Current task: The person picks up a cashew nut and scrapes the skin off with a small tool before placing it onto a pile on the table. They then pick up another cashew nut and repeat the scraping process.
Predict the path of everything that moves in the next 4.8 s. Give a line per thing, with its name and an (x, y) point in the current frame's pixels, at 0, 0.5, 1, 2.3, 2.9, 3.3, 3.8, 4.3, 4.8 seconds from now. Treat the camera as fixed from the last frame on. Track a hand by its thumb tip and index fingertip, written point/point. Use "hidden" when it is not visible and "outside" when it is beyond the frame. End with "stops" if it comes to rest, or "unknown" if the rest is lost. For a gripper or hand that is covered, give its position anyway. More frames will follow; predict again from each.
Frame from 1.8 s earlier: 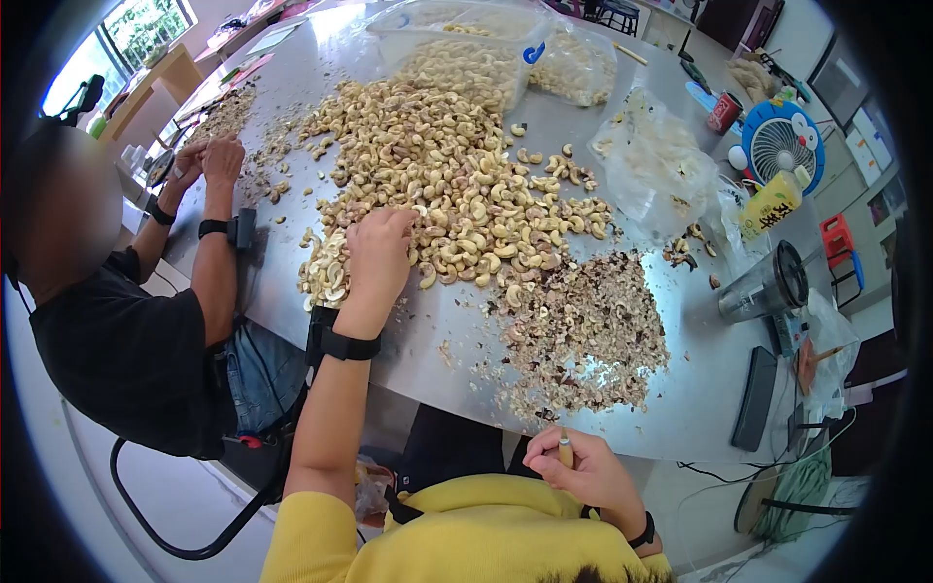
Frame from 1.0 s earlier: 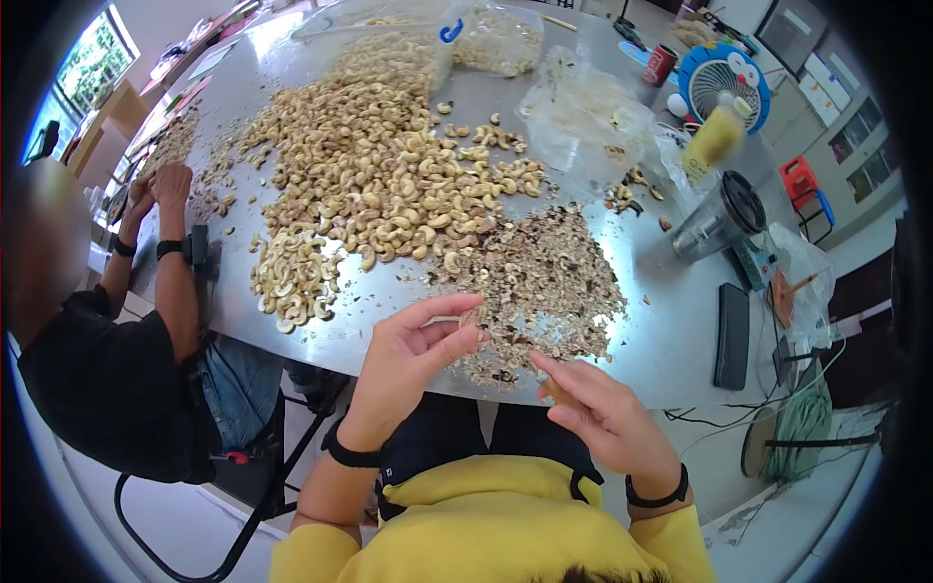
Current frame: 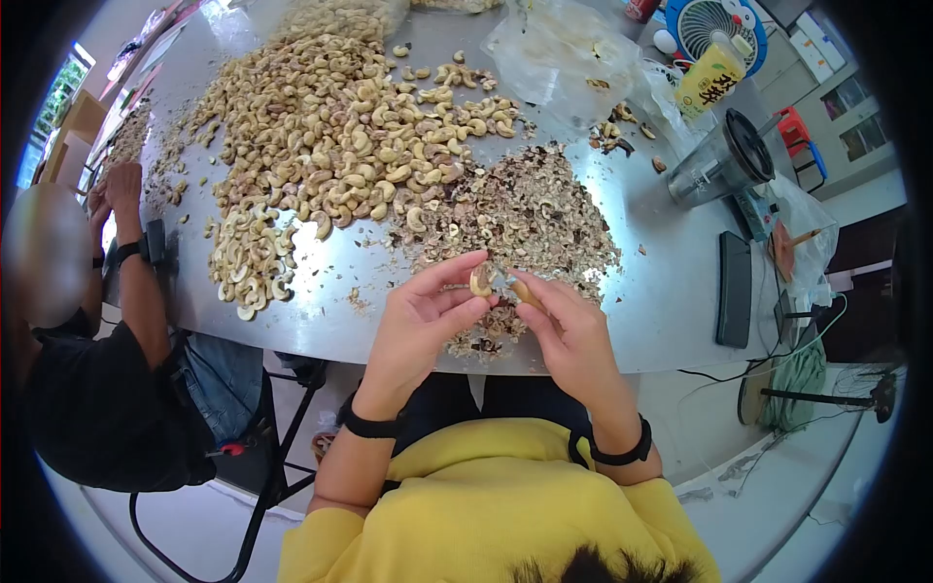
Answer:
cashew nut: (480, 281) (476, 286) (475, 285) (469, 293) stops
small wooden-handled scraping knife: (523, 291) (507, 302) (502, 307) (493, 301) (494, 300) (487, 306) stops
left hand: (485, 306)/(479, 253) (477, 305)/(476, 265) (472, 305)/(474, 267) (469, 312)/(473, 269) stops
right hand: (523, 310)/(518, 268) (502, 317)/(501, 261) (500, 324)/(496, 265) (500, 316)/(488, 269) (496, 316)/(490, 268) (491, 324)/(480, 272) (490, 321)/(479, 274) (497, 316)/(488, 266) (491, 328)/(485, 275)

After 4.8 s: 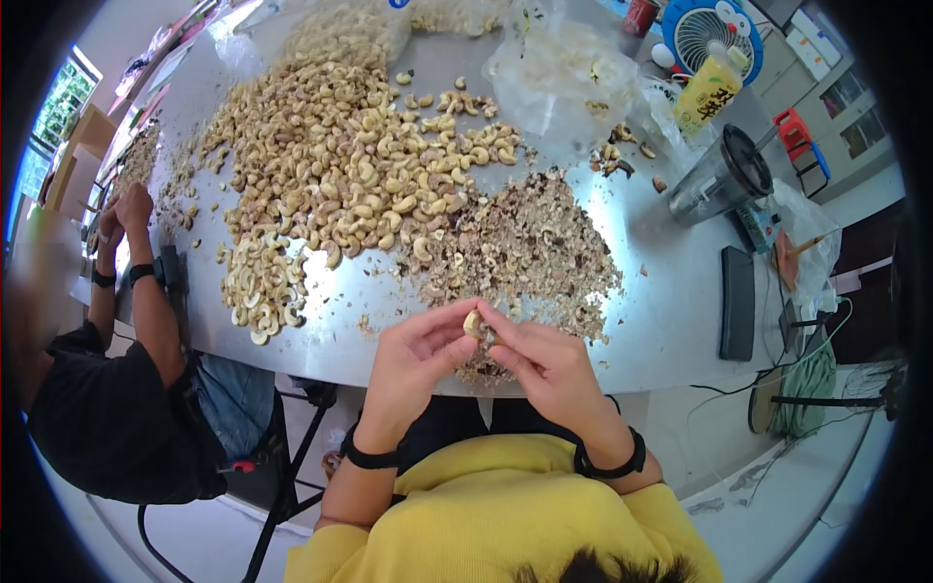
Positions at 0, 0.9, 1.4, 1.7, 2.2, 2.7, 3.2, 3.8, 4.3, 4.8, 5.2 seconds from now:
right hand: (494, 355)/(487, 305) (488, 363)/(477, 318) stops

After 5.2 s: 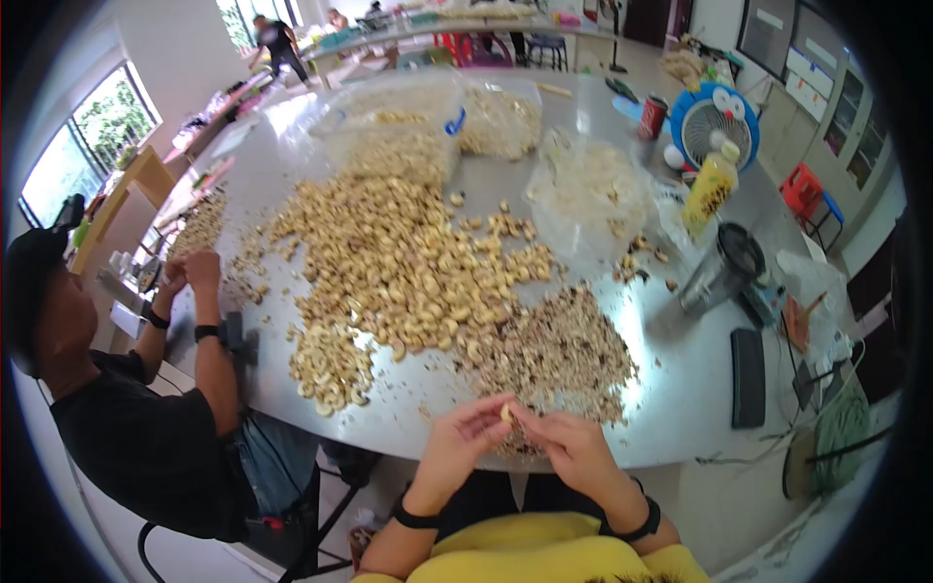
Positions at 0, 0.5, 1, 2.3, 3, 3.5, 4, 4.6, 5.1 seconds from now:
right hand: (532, 438)/(518, 406) (539, 431)/(533, 392) (530, 436)/(526, 395) (529, 440)/(523, 401) stops

